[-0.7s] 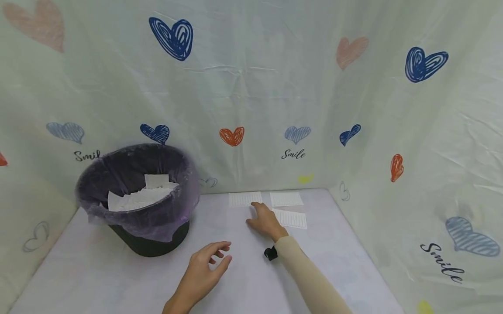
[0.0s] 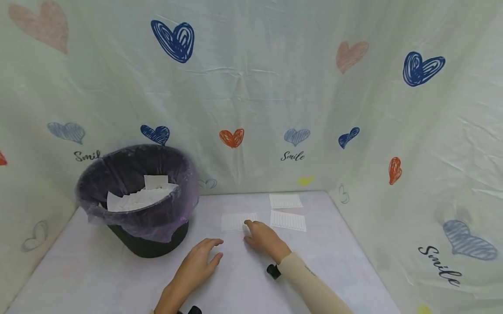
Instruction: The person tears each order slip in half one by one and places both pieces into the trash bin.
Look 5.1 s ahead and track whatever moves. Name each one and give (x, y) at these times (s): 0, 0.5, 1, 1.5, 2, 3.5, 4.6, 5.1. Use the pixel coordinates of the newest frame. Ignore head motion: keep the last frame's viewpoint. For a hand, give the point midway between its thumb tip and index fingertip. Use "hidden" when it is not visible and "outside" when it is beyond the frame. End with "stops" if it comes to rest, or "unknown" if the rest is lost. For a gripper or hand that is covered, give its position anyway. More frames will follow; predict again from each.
white lined order slip: (239, 222) (236, 236) (236, 236) (237, 241) (239, 246) (232, 253) stops
left hand: (219, 253) (223, 252) (227, 243) (228, 252) (227, 253) (227, 244) stops
right hand: (243, 232) (245, 238) (238, 227) (239, 233) (240, 240) (231, 244) stops

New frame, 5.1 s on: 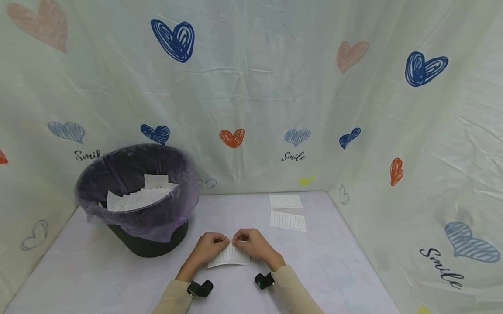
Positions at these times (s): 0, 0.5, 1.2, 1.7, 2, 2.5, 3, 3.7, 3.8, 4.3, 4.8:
white lined order slip: (229, 256) (231, 246) (231, 247) (231, 245) (231, 242) (235, 240) stops
left hand: (225, 245) (216, 240) (213, 240) stops
right hand: (230, 245) (242, 239) (245, 239) (246, 239) (246, 238) stops

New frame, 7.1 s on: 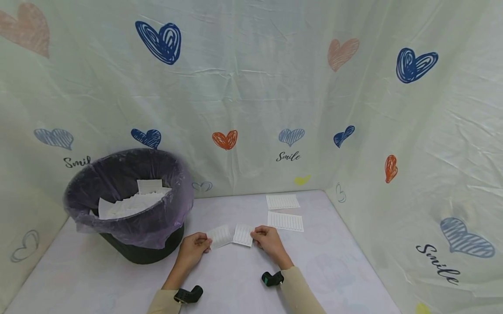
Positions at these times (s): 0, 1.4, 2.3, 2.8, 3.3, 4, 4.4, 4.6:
white lined order slip: (220, 236) (224, 241) (212, 231) (192, 213) (152, 200) (120, 196) (117, 185) (114, 181)
half piece of white lined order slip: (244, 235) (245, 228) (238, 206) (223, 189) (199, 183) (179, 175) (170, 171) (164, 169)
left hand: (206, 243) (211, 242) (200, 230) (171, 215) (125, 201) (88, 194) (87, 184) (83, 179)
right hand: (249, 237) (248, 228) (243, 203) (229, 185) (207, 176) (185, 165) (175, 161) (170, 159)

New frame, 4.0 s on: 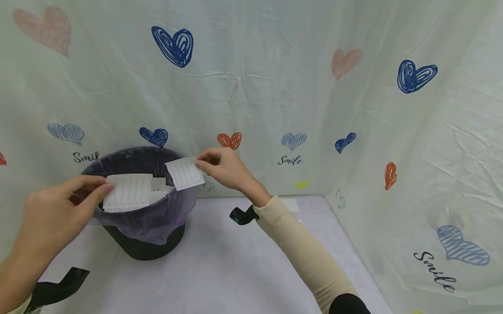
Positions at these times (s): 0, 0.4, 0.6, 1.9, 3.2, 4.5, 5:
white lined order slip: (128, 191) (126, 180) (122, 176) (109, 173) hidden hidden hidden
half piece of white lined order slip: (185, 173) (176, 169) (171, 166) (161, 172) hidden hidden hidden
left hand: (98, 187) (97, 177) (94, 173) (78, 164) (91, 169) (217, 217) (236, 233)
right hand: (190, 164) (182, 159) (177, 157) (166, 164) (192, 162) (267, 198) (288, 210)

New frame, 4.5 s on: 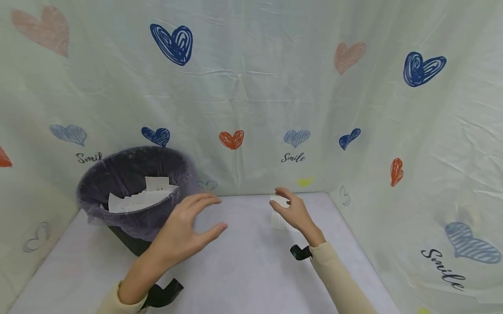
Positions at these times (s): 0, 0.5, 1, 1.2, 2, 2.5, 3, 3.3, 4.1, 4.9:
white lined order slip: (284, 221) (284, 221) (284, 221) (286, 221) (284, 224) (282, 222) (271, 224) (262, 228) (241, 244) (238, 253)
left hand: (220, 216) (239, 232) (246, 239) (245, 240) (243, 245) (243, 246) (242, 246) (239, 244) (227, 239) (228, 249)
right hand: (270, 196) (292, 208) (297, 213) (296, 216) (295, 221) (292, 222) (281, 220) (272, 224) (249, 243) (241, 251)

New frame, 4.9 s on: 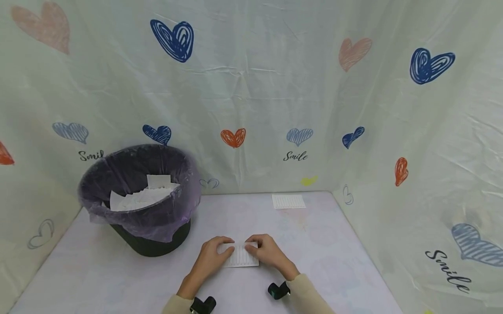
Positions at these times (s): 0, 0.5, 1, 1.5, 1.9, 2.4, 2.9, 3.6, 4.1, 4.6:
left hand: (230, 248) (232, 248) (233, 250) (232, 251) (231, 251) (229, 248) (220, 246) stops

